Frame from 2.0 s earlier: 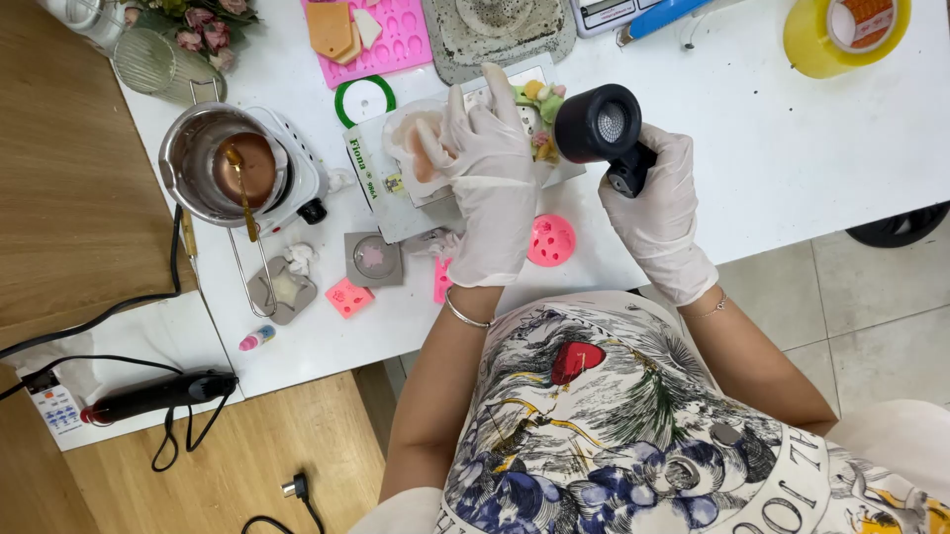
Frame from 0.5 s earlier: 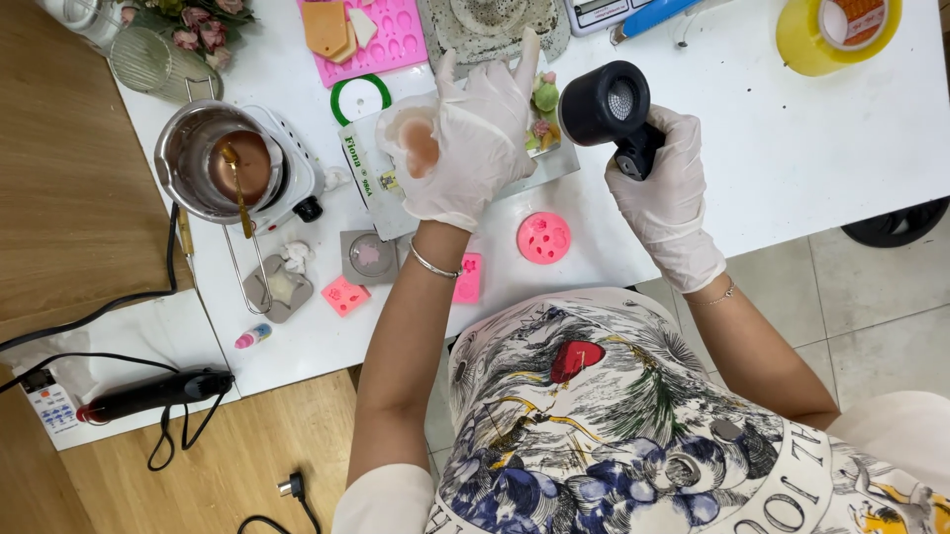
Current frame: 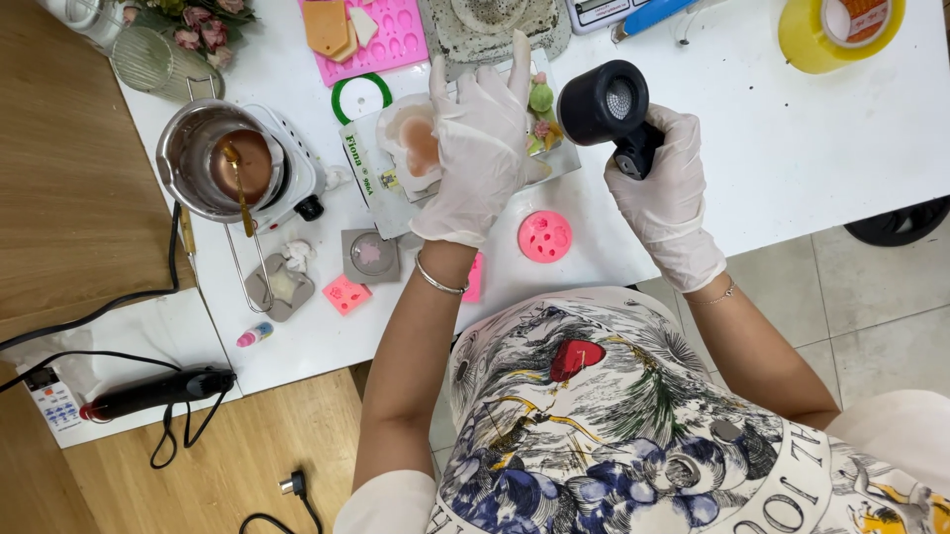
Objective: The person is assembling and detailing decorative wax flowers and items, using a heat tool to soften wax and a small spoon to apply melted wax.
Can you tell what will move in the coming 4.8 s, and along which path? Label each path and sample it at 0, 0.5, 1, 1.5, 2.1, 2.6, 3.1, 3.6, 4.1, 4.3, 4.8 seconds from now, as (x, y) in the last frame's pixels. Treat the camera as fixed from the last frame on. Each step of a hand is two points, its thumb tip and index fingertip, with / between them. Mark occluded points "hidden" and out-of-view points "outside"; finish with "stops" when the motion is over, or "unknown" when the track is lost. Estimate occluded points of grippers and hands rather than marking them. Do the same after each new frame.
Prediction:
black handheld mini fan: (615, 116) (615, 113) (616, 98) (599, 98) (605, 99) (603, 97) (602, 99) stops
left hand: (546, 172)/(515, 31) (506, 187)/(445, 106) (482, 240)/(463, 211) (452, 216)/(437, 207) (474, 88)/(481, 73) (460, 78)/(473, 66) (481, 97)/(485, 75) (479, 105)/(485, 95) (471, 105)/(479, 91) (462, 103)/(485, 94) (477, 104)/(493, 85)
right hand: (623, 155)/(647, 110) (628, 150)/(645, 106) (637, 137)/(648, 91) (623, 133)/(629, 86) (625, 138)/(633, 83) (625, 136)/(633, 87) (624, 137)/(632, 91) (623, 141)/(634, 93) stops

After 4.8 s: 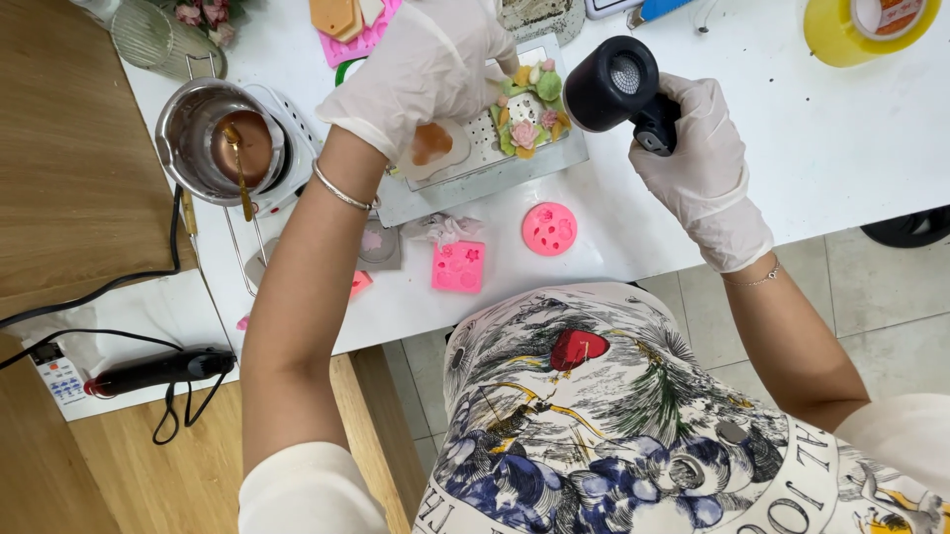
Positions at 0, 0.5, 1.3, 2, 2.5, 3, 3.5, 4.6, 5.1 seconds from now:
black handheld mini fan: (623, 93) (624, 92) (627, 93) (616, 97) (616, 96) (613, 92) (621, 90) (656, 123) (694, 166)
left hand: (491, 88)/(508, 69) (488, 105)/(508, 99) (468, 92)/(500, 70) (498, 111)/(478, 112) (500, 110)/(459, 88) (484, 140)/(469, 126) (398, 276)/(383, 264) (503, 131)/(484, 120) (509, 125)/(492, 112)
right hand: (642, 138)/(656, 86) (643, 136)/(656, 82) (643, 137)/(657, 80) (634, 140)/(646, 85) (633, 140)/(646, 83) (639, 136)/(643, 69) (648, 134)/(651, 72) (653, 173)/(683, 120) (692, 205)/(719, 173)

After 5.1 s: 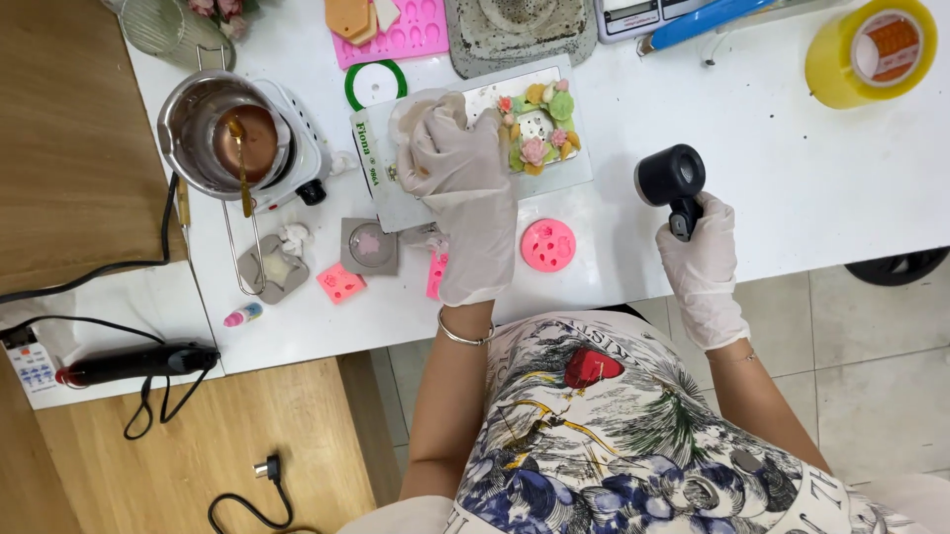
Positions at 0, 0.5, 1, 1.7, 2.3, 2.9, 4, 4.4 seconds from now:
black handheld mini fan: (675, 188) (669, 187) (668, 189) (689, 190) (645, 229) stops
long gold spoon: (242, 166) (242, 166) (242, 166) (242, 166) (292, 175) (309, 148) (255, 160) (252, 189)
tiny pale pink wax flower: hidden hidden hidden (531, 209) (330, 281) (328, 250) (311, 195) (306, 178)
left hand: (506, 125)/(492, 112) (537, 132)/(523, 116) (549, 128)/(492, 112) (538, 233)/(549, 213) (320, 291)/(335, 277) (318, 263)/(320, 240) (297, 208)/(301, 186) (290, 197)/(295, 171)
right hand: (671, 225)/(697, 197) (667, 226)/(690, 192) (663, 225)/(688, 193) (666, 218)/(725, 177) (362, 198)/(324, 165) (374, 104)/(364, 113) (413, 106)/(392, 130) (442, 132)/(423, 167)

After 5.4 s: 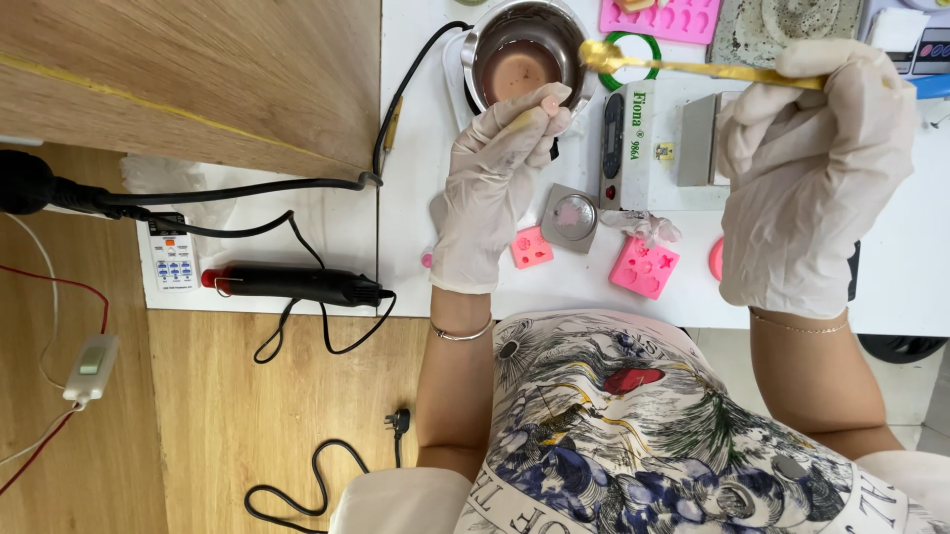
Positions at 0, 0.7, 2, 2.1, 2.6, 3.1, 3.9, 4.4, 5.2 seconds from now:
long gold spoon: (712, 70) (575, 100) stops
green wax frame decorated with flowers: (861, 147) (861, 147) (861, 147) (861, 147) (861, 147) (851, 157) outside outside outside
tiny pale pink wax flower: (551, 105) (561, 113) (812, 194) (834, 196) (904, 227) (829, 217) (831, 194) (864, 156) hidden
left hand: (530, 124)/(541, 94) (537, 127)/(553, 95) (774, 199)/(802, 177) (796, 201)/(824, 190) (868, 230)/(911, 217) (818, 219)/(840, 224) (809, 202)/(828, 195) (845, 166)/(860, 154) outside/(929, 141)
right hand: (858, 70)/(794, 105) (590, 117)/(606, 80) (829, 203)/(849, 168) (845, 206)/(867, 171) (923, 255)/outside (806, 230)/(921, 76) (934, 276)/outside (949, 271)/outside (940, 254)/outside

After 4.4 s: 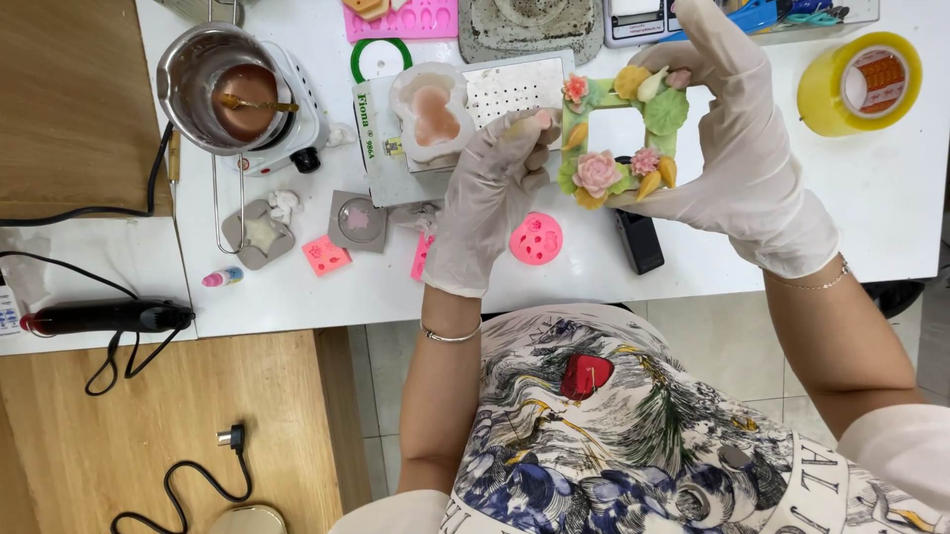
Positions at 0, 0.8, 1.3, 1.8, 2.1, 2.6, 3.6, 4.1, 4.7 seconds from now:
green wax frame decorated with flowers: (623, 135) (603, 128) (602, 128) (609, 128) (612, 128) (618, 135) (631, 139) (639, 140) (642, 103)
tiny pale pink wax flower: (543, 119) hidden hidden (563, 93) (572, 88) hidden hidden hidden (596, 83)
left hand: (526, 129)/(546, 117) (546, 109)/(544, 97) (553, 98)/(541, 101) (564, 97)/(542, 98) (580, 98)/(557, 90) (579, 97)/(547, 89) (596, 114)/(548, 99) (593, 115)/(555, 108) (598, 217)/(536, 76)
right hand: (608, 206)/(692, 23) (587, 192)/(673, 17) (586, 196)/(679, 36) (573, 200)/(679, 67) (574, 189)/(701, 72) (584, 193)/(706, 90) (599, 196)/(710, 99) (598, 201)/(713, 70) (624, 165)/(682, 36)

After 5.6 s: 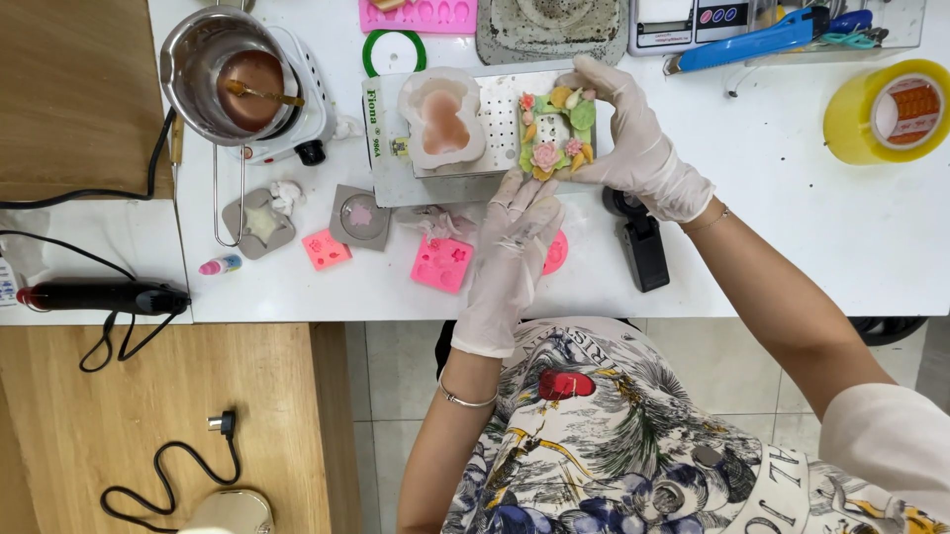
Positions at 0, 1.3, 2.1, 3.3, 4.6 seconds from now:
green wax frame decorated with flowers: (557, 132) (598, 95) stops
tiny pale pink wax flower: (527, 117) hidden (573, 78) stops
left hand: (546, 210)/(520, 168) (561, 147)/(537, 92) (524, 218)/(484, 138) (366, 336)/(352, 314) (502, 246)/(489, 201)
right hand: (558, 180)/(581, 63) (718, 199)/(722, 178) (740, 188)/(754, 165) (369, 132)/(373, 96) (676, 157)/(687, 139)

